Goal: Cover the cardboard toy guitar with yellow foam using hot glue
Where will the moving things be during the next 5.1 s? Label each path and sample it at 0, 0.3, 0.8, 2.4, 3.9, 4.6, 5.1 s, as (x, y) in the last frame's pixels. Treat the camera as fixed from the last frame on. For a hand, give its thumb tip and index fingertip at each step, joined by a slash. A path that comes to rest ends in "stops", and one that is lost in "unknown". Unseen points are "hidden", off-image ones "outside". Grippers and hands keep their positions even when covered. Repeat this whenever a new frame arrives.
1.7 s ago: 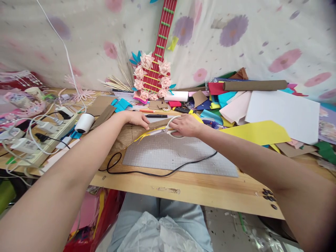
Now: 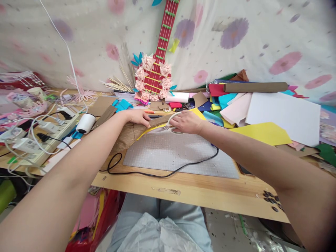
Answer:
white-handled scissors: (166, 127) (173, 127) (182, 136) stops
blue hot glue gun: (211, 127) (211, 127) (211, 127) (211, 129) (163, 135) (159, 134) (159, 135)
left hand: (149, 127)/(152, 123) (145, 119)/(144, 113) (149, 120)/(146, 113) (152, 128)/(151, 121) (127, 119)/(125, 118) stops
right hand: (171, 129)/(173, 124) (177, 131)/(178, 127) (151, 124)/(152, 127) (205, 130)/(209, 131) (158, 135)/(164, 140) (154, 136)/(160, 138) (154, 137)/(159, 139)

